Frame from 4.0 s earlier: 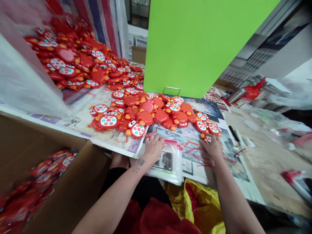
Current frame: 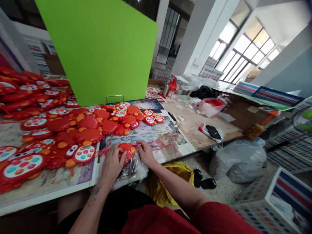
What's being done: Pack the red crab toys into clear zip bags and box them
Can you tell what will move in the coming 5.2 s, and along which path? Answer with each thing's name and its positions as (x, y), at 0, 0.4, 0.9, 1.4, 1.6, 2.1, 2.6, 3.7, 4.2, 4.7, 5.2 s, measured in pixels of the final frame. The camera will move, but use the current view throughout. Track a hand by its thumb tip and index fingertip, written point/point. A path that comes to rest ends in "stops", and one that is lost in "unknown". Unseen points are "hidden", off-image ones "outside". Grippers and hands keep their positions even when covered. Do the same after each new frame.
red crab toy: (126, 151) (127, 152) (127, 154) (131, 157) (132, 156) (126, 154) (126, 153) (125, 154) (124, 153) (129, 146) (126, 154)
clear zip bag: (130, 165) (130, 165) (131, 167) (135, 169) (136, 170) (129, 170) (129, 168) (127, 168) (129, 166) stops
left hand: (125, 152)/(123, 153) (125, 153)/(124, 154) (125, 154)/(124, 155) (129, 157)/(128, 158) (127, 158)/(126, 158) (123, 154)/(122, 156) (122, 153)/(123, 155) (120, 154)/(121, 155) (119, 153)/(118, 155) unknown
right hand: (139, 146)/(135, 144) (138, 148)/(134, 148) (137, 150)/(134, 150) (140, 155)/(138, 153) (137, 156)/(136, 154) (137, 150)/(132, 151) (137, 150)/(133, 151) (136, 151)/(132, 150) (135, 150)/(131, 149) (133, 148)/(129, 145) (136, 149)/(131, 146)

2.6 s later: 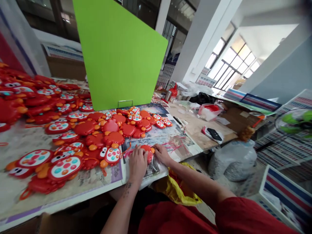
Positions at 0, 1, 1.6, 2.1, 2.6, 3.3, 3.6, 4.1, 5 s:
red crab toy: (147, 153) (146, 153) (145, 152) (149, 146) (148, 153) (151, 164) (152, 163) (148, 163) (150, 166)
right hand: (155, 150)/(151, 151) (154, 151)/(150, 150) (154, 150)/(149, 149) (153, 148)/(149, 146) (156, 149)/(151, 146) (152, 148)/(146, 145) (156, 143)/(151, 140) (153, 144)/(148, 143) (146, 147)/(140, 147)

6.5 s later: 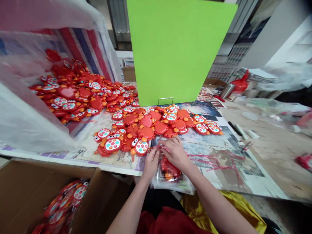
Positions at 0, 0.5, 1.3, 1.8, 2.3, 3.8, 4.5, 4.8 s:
left hand: (160, 151)/(161, 147) (161, 152)/(162, 149) (160, 152)/(162, 148) (161, 152)/(164, 148) (161, 151)/(163, 147) (159, 154)/(160, 158) (162, 152)/(160, 146) (163, 152)/(160, 146)
right hand: (163, 148)/(159, 143) (155, 148)/(150, 143) (158, 150)/(152, 144) (169, 144)/(166, 142) (225, 160)/(219, 154) (185, 154)/(184, 156) (185, 151)/(183, 152) (173, 148)/(174, 150)

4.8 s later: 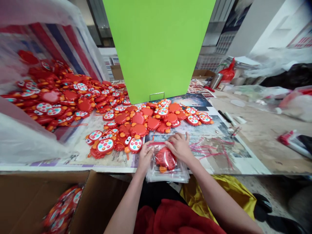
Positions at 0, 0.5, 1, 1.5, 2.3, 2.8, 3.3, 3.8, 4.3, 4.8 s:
right hand: (166, 142)/(167, 144) (171, 143)/(173, 148) (174, 141)/(173, 149) (174, 139)/(173, 147) (173, 139)/(174, 147) (173, 140)/(173, 147) (173, 141)/(171, 145) (168, 146)/(164, 142) (168, 146)/(165, 142) (164, 143)/(161, 141)

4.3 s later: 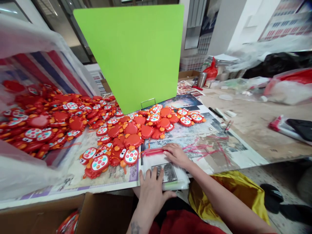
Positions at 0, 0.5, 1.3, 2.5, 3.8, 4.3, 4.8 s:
red crab toy: (147, 131) (147, 131) (156, 134) (163, 160) (163, 169) (164, 172) (165, 172)
clear zip bag: (165, 169) (162, 169) (163, 169) (164, 170) (163, 172) (162, 175) (163, 175)
left hand: (170, 187)/(163, 169) (158, 155)/(157, 154) (161, 156)/(159, 156) (158, 155)/(159, 155) (153, 157)/(153, 158) (153, 157)/(156, 154) (155, 158)/(159, 151)
right hand: (164, 152)/(161, 149) (160, 150)/(157, 149) (153, 138)/(153, 131) (155, 147)/(151, 148) (169, 145)/(164, 140) (154, 153)/(146, 146) (158, 150)/(151, 145)

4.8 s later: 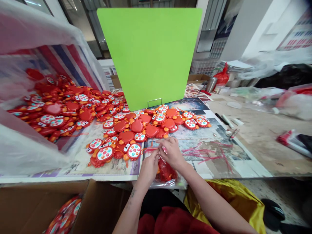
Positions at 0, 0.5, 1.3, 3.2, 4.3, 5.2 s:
red crab toy: (133, 151) (133, 151) (133, 151) (133, 151) (139, 138) (174, 140)
left hand: (158, 155)/(162, 149) (154, 155)/(155, 153) (155, 156)/(155, 155) (138, 165)/(141, 159) (161, 154)/(160, 149) (163, 155)/(162, 153)
right hand: (161, 148)/(155, 142) (199, 142)/(197, 141) (172, 151)/(171, 153) (175, 149)/(173, 146) (141, 146)/(138, 136) (173, 146)/(173, 136)

